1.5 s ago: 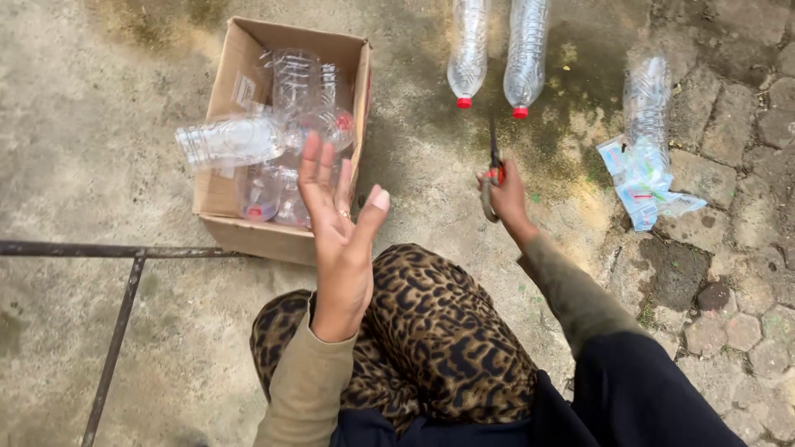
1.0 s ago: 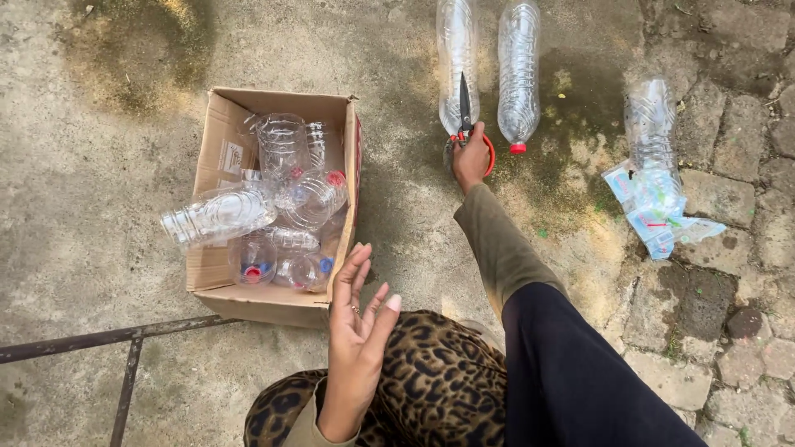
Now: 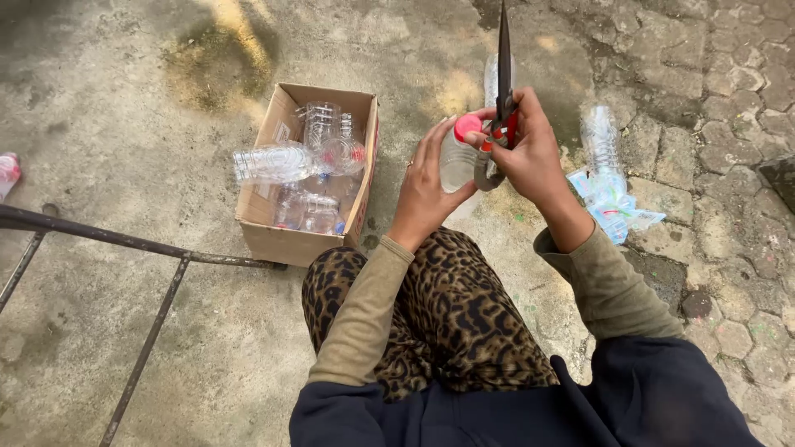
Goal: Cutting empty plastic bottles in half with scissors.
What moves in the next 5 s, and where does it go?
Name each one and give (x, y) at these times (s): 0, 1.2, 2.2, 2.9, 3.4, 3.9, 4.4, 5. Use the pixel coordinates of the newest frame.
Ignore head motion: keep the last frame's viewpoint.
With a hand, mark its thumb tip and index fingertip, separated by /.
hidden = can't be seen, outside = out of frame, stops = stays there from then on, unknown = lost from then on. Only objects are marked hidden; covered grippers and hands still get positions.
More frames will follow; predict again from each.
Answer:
red-handled scissors: (502, 112) (572, 164) (558, 194) (494, 242) (490, 238) (496, 226) (504, 221) (512, 209)
clear plastic bottle with red cap: (461, 168) (471, 173) (474, 188) (472, 190) (470, 191) (467, 185) (469, 182) (470, 177)
left hand: (483, 183)/(450, 115) (408, 174)/(387, 168) (442, 193)/(394, 189) (440, 197)/(390, 194) (439, 198)/(389, 195) (467, 194)/(438, 171) (469, 193)/(438, 171) (473, 187)/(448, 168)
right hand: (470, 135)/(500, 112) (558, 168)/(568, 155) (546, 188)/(557, 178) (494, 233)/(486, 252) (487, 232)/(482, 250) (486, 217)/(489, 240) (492, 204)/(498, 233) (494, 196)/(512, 219)

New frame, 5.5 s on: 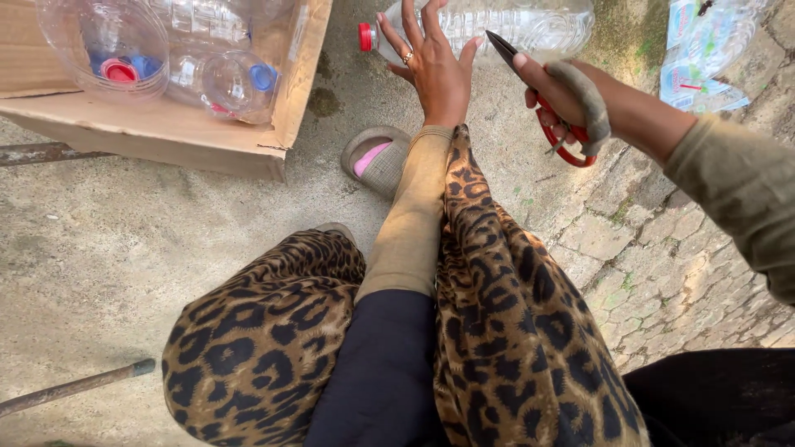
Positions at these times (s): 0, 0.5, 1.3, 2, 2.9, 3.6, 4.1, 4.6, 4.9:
red-handled scissors: (544, 92) (545, 82) (546, 67) (536, 108) (507, 116) (508, 116) (538, 117) outside outside
clear plastic bottle with red cap: (479, 26) (481, 24) (479, 22) (484, 34) (478, 46) (463, 30) outside (9, 310) outside
left hand: (480, 41)/outside (480, 40)/outside (479, 33)/outside (479, 52)/(443, 14) (379, 44)/(381, 49) (367, 1)/(384, 6) outside outside outside
right hand: (516, 58)/(534, 114) (516, 57)/(542, 106) (513, 69)/(561, 86) (535, 89)/(522, 127) (501, 103)/(491, 134) (503, 104)/(487, 132) (505, 123)/(501, 117) outside/(186, 427) outside

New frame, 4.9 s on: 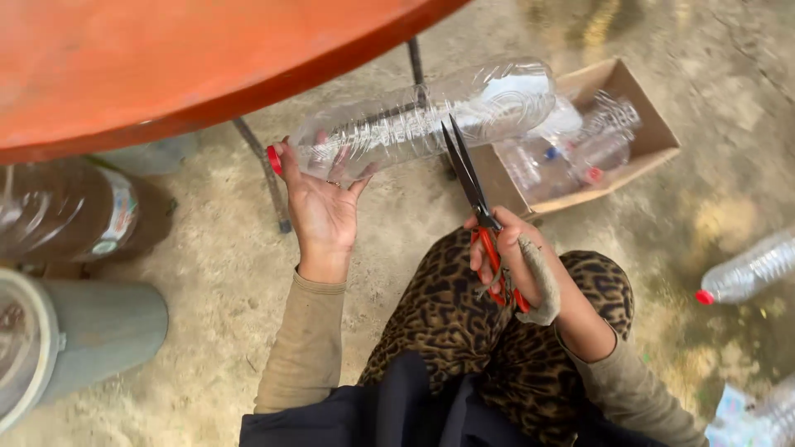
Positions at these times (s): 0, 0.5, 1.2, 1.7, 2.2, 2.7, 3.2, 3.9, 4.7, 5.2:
red-handled scissors: (487, 223) (365, 281) (276, 421) outside (319, 446) outside (315, 421) (323, 398) (332, 381) (324, 389)
clear plastic bottle with red cap: (416, 119) (253, 205) (127, 409) outside outside (189, 444) (199, 390) (227, 347) (235, 338) (228, 337)
left hand: (281, 156)/(289, 136) (134, 319)/(146, 277) outside outside outside outside (196, 429)/(159, 429) (221, 382)/(199, 378) (231, 373)/(208, 370) (226, 371)/(200, 369)
right hand: (517, 233)/(467, 229) (370, 288)/(355, 290) (273, 438)/(272, 432) outside outside outside (310, 440)/(308, 427) (319, 423)/(314, 402) (325, 414)/(325, 383) (319, 422)/(319, 391)

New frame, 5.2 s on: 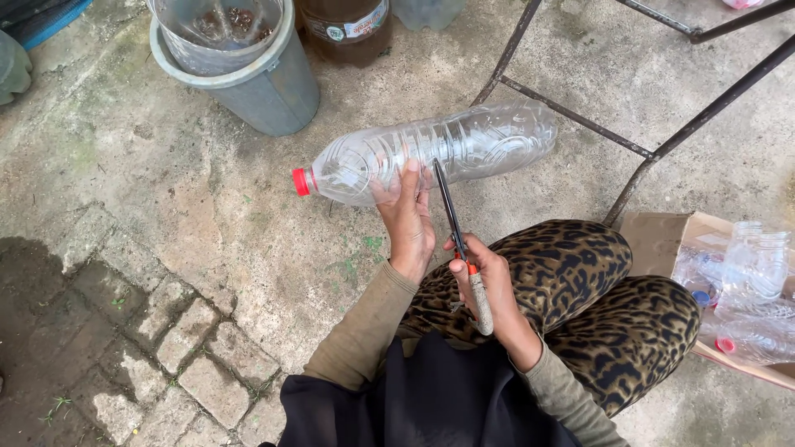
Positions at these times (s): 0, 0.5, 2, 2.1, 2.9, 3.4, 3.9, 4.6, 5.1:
red-handled scissors: (461, 248) (462, 248) (699, 273) (707, 274) (781, 375) (746, 421) outside outside outside
clear plastic bottle with red cap: (430, 151) (431, 152) (615, 155) (626, 152) (632, 223) (700, 285) (567, 341) outside (557, 446)
small grey plastic stool: hidden hidden (413, 352) (424, 352) outside hidden hidden hidden hidden
left hand: (414, 169)/(381, 155) (417, 170)/(383, 157) (414, 375)/(388, 342) (423, 380)/(395, 338) outside outside unknown
right hand: (445, 263)/(445, 249) (445, 259)/(447, 251) (704, 282)/(657, 278) (718, 289)/(662, 283) outside/(731, 357) outside/(698, 405) outside outside outside

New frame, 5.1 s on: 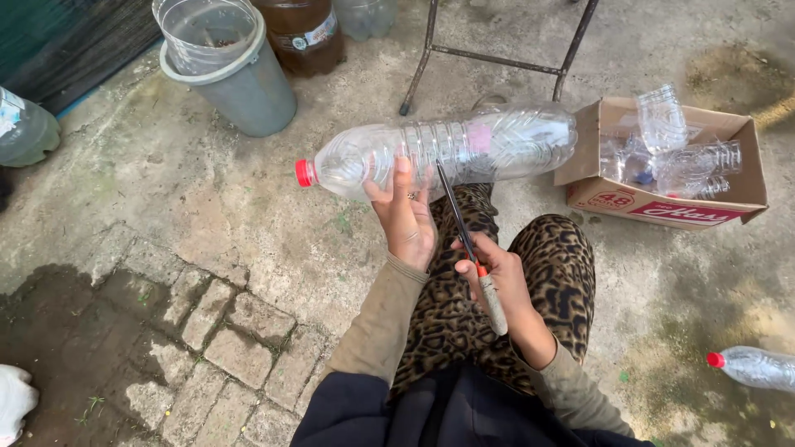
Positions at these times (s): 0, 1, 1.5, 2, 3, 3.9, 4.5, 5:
red-handled scissors: (470, 248) (431, 237) (427, 243) stops
clear plastic bottle with red cap: (441, 151) (396, 168) (391, 175) (389, 177) (399, 178) stops
left hand: (404, 170)/(372, 160) (377, 185)/(340, 183) (376, 193)/(334, 192) (376, 195)/(331, 197) (374, 195)/(344, 196) (376, 200)/(335, 202) stops
right hand: (454, 262)/(456, 249) (418, 249)/(423, 244) (417, 248)/(420, 249) (418, 246)/(418, 248) stops

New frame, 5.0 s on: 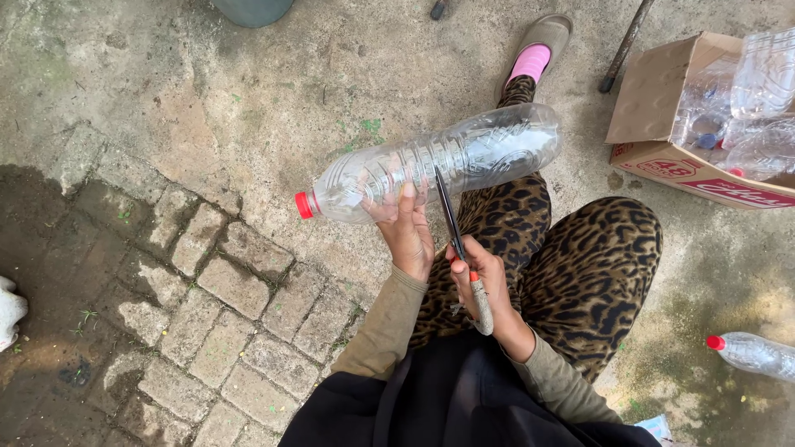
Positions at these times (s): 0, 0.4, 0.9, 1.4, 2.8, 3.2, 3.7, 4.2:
red-handled scissors: (461, 252) (460, 250) (462, 261) (493, 290) (477, 253) (471, 234) (478, 227) (477, 229)
clear plastic bottle with red cap: (431, 163) (432, 165) (435, 165) (469, 182) (441, 137) (440, 137) (450, 149) (449, 151)
left hand: (409, 191)/(358, 177) (409, 190)/(355, 179) (362, 213)/(335, 188) (315, 217)/(340, 186) (295, 190)/(308, 162) (318, 173)/(328, 151) (345, 161)/(356, 143) (348, 161)/(356, 144)
right hand: (452, 265)/(449, 260) (451, 262)/(446, 259) (447, 274)/(455, 267) (479, 312)/(482, 291) (462, 275)/(469, 257) (459, 244)/(462, 241) (464, 235)/(465, 243) (463, 236)/(463, 243)

